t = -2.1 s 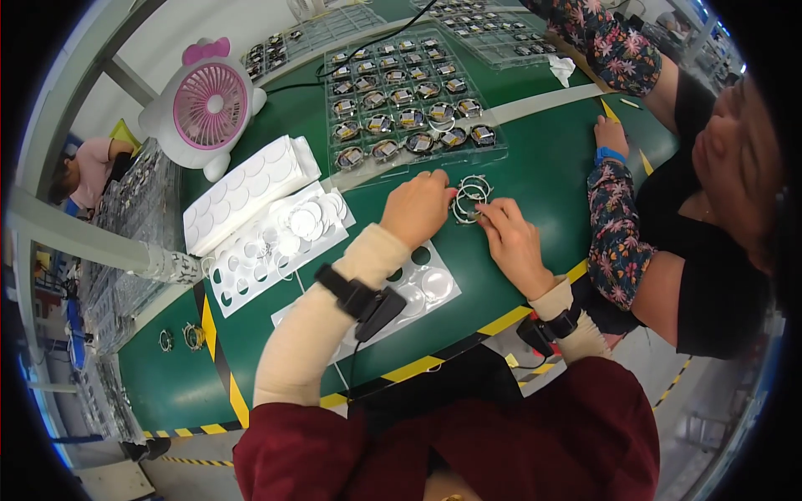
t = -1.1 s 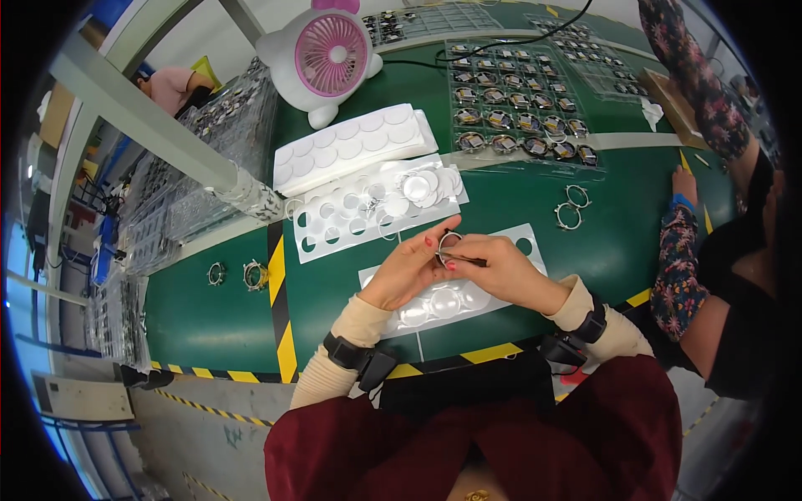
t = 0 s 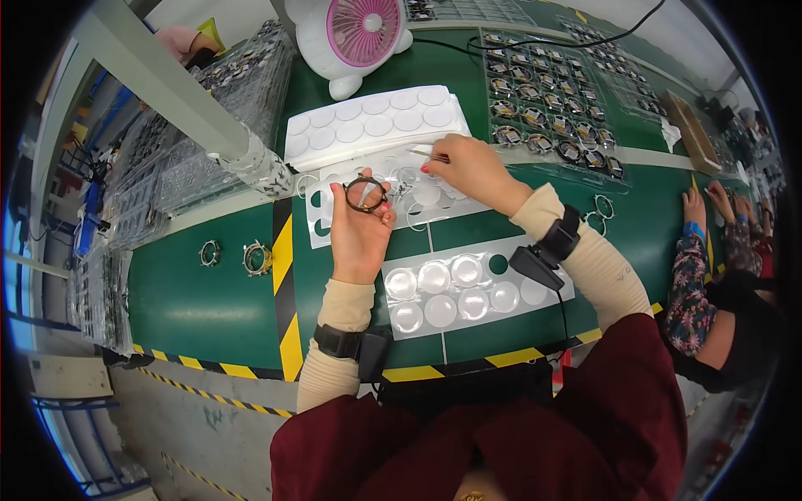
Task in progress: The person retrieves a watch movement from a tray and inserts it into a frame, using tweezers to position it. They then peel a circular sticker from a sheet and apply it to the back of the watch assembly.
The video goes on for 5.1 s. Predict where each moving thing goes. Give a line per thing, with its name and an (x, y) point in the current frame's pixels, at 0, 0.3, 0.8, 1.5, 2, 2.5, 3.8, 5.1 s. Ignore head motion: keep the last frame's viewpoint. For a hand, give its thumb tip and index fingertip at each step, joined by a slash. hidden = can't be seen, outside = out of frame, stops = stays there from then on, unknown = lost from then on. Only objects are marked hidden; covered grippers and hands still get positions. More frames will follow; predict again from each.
silver watch frame ring: (365, 194) (372, 195) (390, 202) (414, 233) (445, 247) (438, 258) (444, 258) (466, 236)
round black watch movement: hidden hidden hidden (565, 96) (500, 213) (467, 227) (465, 231) (471, 234)
metal tweezers: (430, 154) (423, 146) (555, 95) (538, 141) (516, 190) (503, 210) (503, 216) (492, 251)
left hand: (333, 185)/(367, 172) (339, 185)/(376, 173) (356, 188)/(396, 180) (374, 214)/(415, 219) (454, 230)/(462, 232) (449, 235)/(455, 239) (453, 238)/(456, 241) (435, 228)/(468, 216)
right hand: (432, 167)/(439, 163) (429, 158)/(434, 154) (556, 95)/(561, 98) (565, 91)/(571, 91) (511, 206)/(500, 190) (490, 221)/(475, 216) (485, 232)/(478, 226) (474, 259)/(481, 229)

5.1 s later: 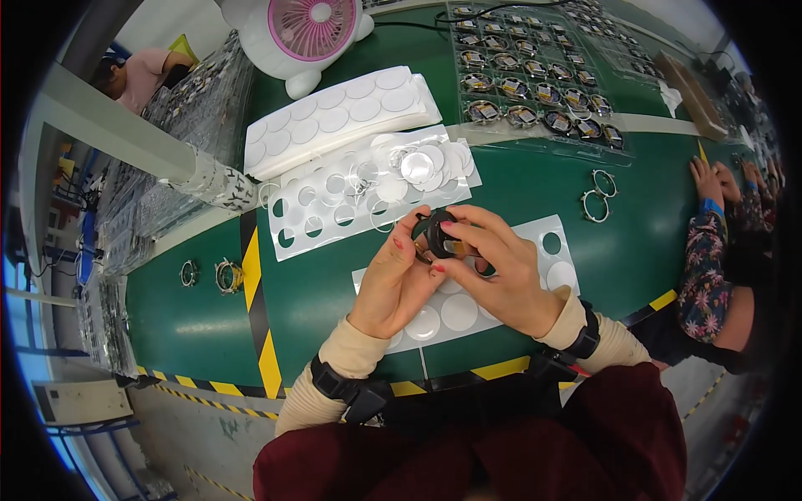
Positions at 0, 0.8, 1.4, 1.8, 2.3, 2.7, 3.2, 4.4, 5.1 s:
silver watch frame ring: (427, 238) (440, 245) (441, 246) (441, 247) (441, 251) (442, 259) (439, 248) (456, 262) (456, 263)
round black watch movement: (440, 233) (442, 245) (443, 246) (443, 246) (443, 251) (443, 259) (440, 245) (456, 262) (456, 263)
metal tweezers: (466, 250) (464, 292) (463, 296) (465, 297) (457, 312) (459, 323) (487, 250) (480, 235) (480, 243)
left hand: (393, 230)/(437, 211) (420, 263)/(429, 207) (420, 266)/(430, 209) (419, 265)/(429, 209) (421, 275)/(431, 214) (421, 286)/(436, 222) (433, 262)/(427, 216) (451, 275)/(435, 257) (454, 276)/(450, 230)
right hand: (448, 262)/(449, 227) (460, 271)/(456, 249) (464, 275)/(454, 253) (459, 276)/(454, 253) (450, 287)/(454, 262) (455, 292)/(454, 267) (463, 257)/(457, 227) (457, 262)/(449, 249) (458, 268)/(447, 251)

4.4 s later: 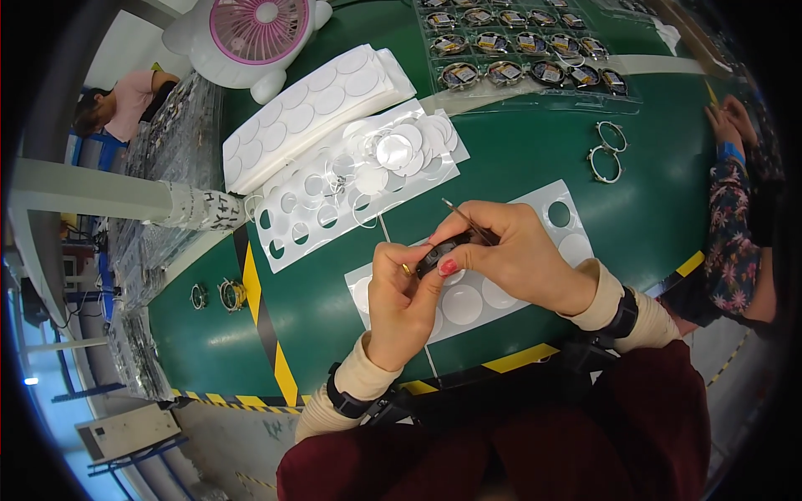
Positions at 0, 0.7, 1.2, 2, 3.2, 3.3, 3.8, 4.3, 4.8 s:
silver watch frame ring: (446, 254) (446, 256) (447, 261) (453, 267) (435, 251) (436, 246) (454, 258) (429, 234) (438, 242)
round black watch movement: (446, 254) (446, 256) (447, 261) (453, 267) (435, 251) (436, 246) (454, 258) (429, 232) (438, 242)
metal tweezers: (469, 220) (470, 229) (470, 236) (476, 245) (477, 219) (470, 213) (472, 229) (477, 211) (473, 203)
left hand: (443, 269)/(422, 251) (446, 269)/(434, 220) (446, 275)/(431, 230) (442, 279)/(437, 230) (443, 266)/(430, 219) (446, 259)/(433, 214) (449, 273)/(439, 228) (424, 246)/(409, 205) (424, 236)/(428, 209)
right hand: (446, 256)/(435, 242) (448, 261)/(434, 244) (452, 270)/(437, 251) (455, 281)/(444, 262) (450, 253)/(436, 240) (446, 249)/(434, 234) (449, 263)/(443, 250) (451, 235)/(435, 216) (450, 239)/(435, 214)

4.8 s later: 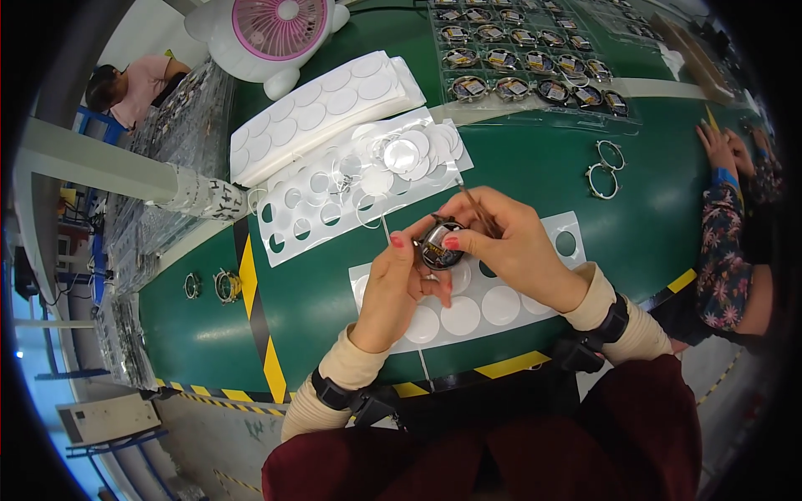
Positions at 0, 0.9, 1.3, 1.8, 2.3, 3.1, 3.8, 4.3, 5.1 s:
silver watch frame ring: (440, 245) (432, 251) (421, 243) (416, 242) (561, 36) hidden hidden hidden hidden
silver watch frame ring: (610, 154) (610, 154) (610, 154) (610, 154) (610, 154) (610, 154) (449, 230) (429, 229) (388, 203)
round black watch movement: (440, 245) (432, 251) (421, 243) (416, 242) (561, 36) hidden hidden hidden hidden
metal tweezers: (477, 209) (462, 223) (478, 221) hidden hidden hidden (470, 244) (453, 233) (462, 122)
left hand: (427, 239)/(431, 213) (425, 251)/(419, 224) (409, 239)/(406, 217) (411, 242)/(398, 209) (443, 262)/(439, 221) (436, 278)/(448, 253) (445, 263)/(435, 199) (430, 260)/(421, 200) (374, 215)/(374, 178)
right hand: (453, 243)/(440, 217) (449, 250)/(434, 218) (446, 245)/(440, 222) (445, 238)/(441, 207) (570, 36)/(570, 33) (593, 123)/(588, 117) (453, 253)/(449, 257) (435, 247)/(430, 253) (458, 131)/(462, 131)

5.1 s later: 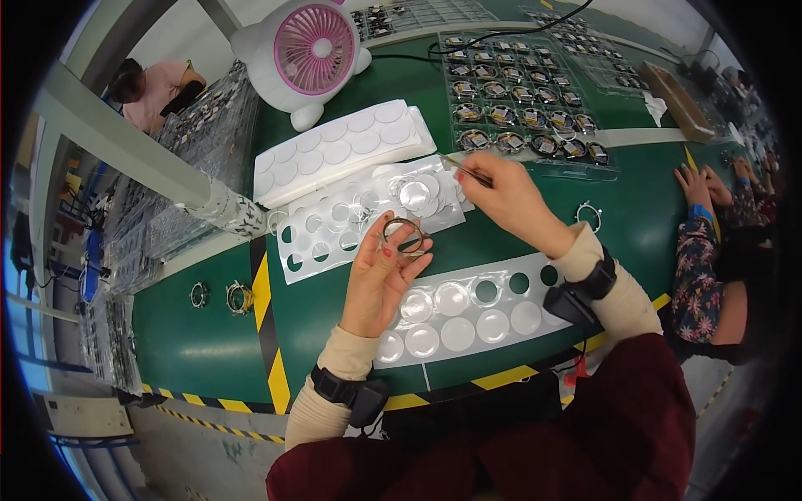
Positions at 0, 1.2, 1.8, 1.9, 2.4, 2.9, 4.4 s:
silver watch frame ring: (402, 235) (414, 257) (413, 259) (411, 262) (419, 256) (478, 212) (493, 242)
round black watch movement: hidden hidden (560, 84) (560, 82) (511, 222) (488, 230) (442, 245)
metal tweezers: (469, 172) (564, 65) (547, 124) (542, 137) (514, 210) (493, 241) (513, 240)
left hand: (392, 244)/(392, 213) (389, 265)/(392, 231) (389, 271)/(390, 241) (387, 274)/(389, 244) (417, 265)/(411, 232) (475, 222)/(489, 224) (435, 240)/(436, 233)
right hand: (465, 179)/(467, 179) (569, 76)/(569, 72) (557, 82)/(562, 80) (557, 80)/(562, 78) (516, 222)/(508, 202) (487, 248)/(490, 201) (503, 265)/(497, 210)

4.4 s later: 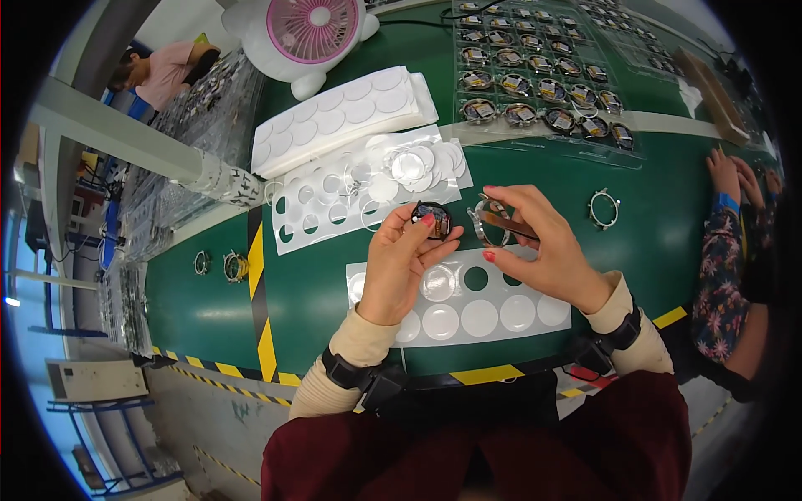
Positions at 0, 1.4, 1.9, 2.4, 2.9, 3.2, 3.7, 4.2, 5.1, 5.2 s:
silver watch frame ring: (491, 223) (484, 249) (486, 249) (488, 249) (491, 249) (489, 251) (498, 227) (495, 235) (473, 266) (473, 267)
round black watch movement: (431, 222) (469, 241) (475, 235) (469, 236) (458, 226) (413, 211) (454, 241) (463, 243) (474, 268) (474, 269)
metal tweezers: (506, 224) (507, 238) (479, 266) (501, 228) (505, 228) (493, 249) (506, 250) (503, 261) (483, 287) (482, 289)
left hand: (422, 217)/(427, 208) (466, 244)/(473, 223) (465, 243)/(476, 222) (458, 237)/(467, 227) (449, 227)/(455, 215) (405, 207)/(414, 199) (455, 240)/(458, 221) (454, 242)/(464, 218) (474, 268)/(481, 256) (473, 270)/(481, 257)
right hand: (494, 251)/(490, 188) (490, 244)/(489, 226) (493, 251)/(486, 241) (480, 253)/(481, 236) (480, 241)/(487, 210) (501, 275)/(498, 230) (506, 260)/(496, 199) (507, 261)/(492, 205) (489, 293)/(471, 246) (488, 296)/(471, 246)

